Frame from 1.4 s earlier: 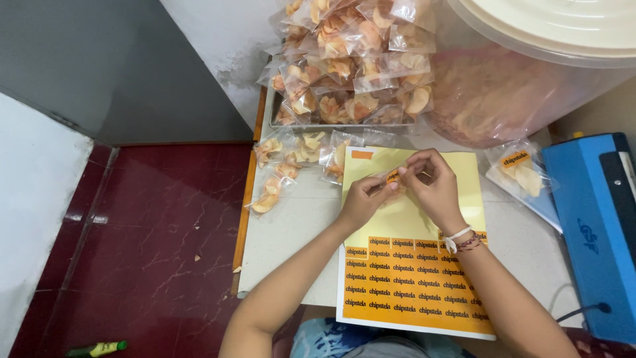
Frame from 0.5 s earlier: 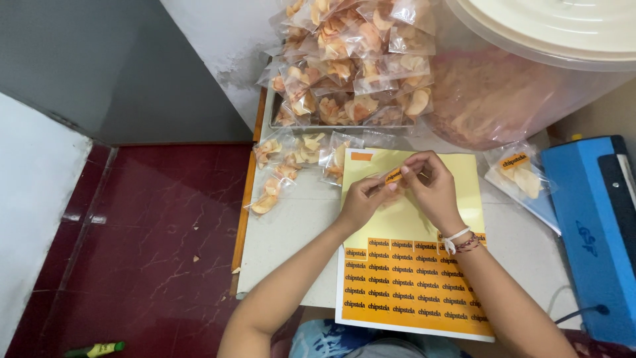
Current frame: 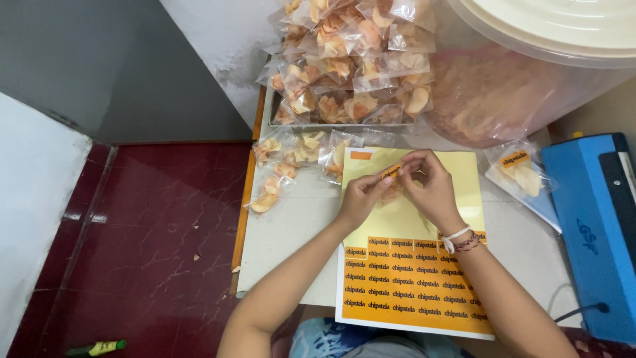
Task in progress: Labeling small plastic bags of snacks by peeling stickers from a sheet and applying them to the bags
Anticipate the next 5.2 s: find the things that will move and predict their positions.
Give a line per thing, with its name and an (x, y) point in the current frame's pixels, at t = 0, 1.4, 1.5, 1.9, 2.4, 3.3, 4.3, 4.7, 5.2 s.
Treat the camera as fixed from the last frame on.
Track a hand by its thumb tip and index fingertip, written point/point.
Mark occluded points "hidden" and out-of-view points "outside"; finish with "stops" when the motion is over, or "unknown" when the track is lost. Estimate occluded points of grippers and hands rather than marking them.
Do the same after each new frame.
left hand: (396, 180)/(397, 172) (385, 171)/(394, 165) (382, 169)/(392, 166) (379, 172)/(390, 170) (385, 174)/(396, 179) (378, 172)/(384, 185) (382, 165)/(394, 181) stops
right hand: (398, 172)/(404, 159) (398, 171)/(411, 155) (397, 172)/(408, 157) (400, 174)/(403, 158) (387, 178)/(397, 164) (398, 177)/(392, 163) (394, 172)/(398, 166) (400, 170)/(397, 165) (407, 169)/(397, 165)

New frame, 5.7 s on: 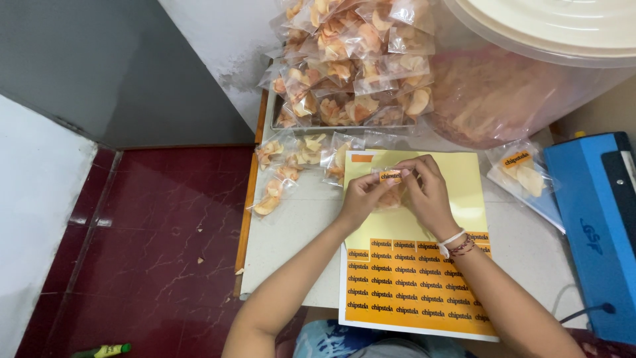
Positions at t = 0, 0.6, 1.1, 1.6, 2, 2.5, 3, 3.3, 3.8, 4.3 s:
left hand: (397, 179)/(396, 181) (387, 173)/(396, 178) (380, 174)/(389, 176) (381, 173)/(387, 183) (389, 175)/(399, 182) (391, 177)/(403, 176) (383, 180)/(394, 186) (401, 186)/(400, 186) (397, 181)/(400, 183) (394, 181)/(397, 182)

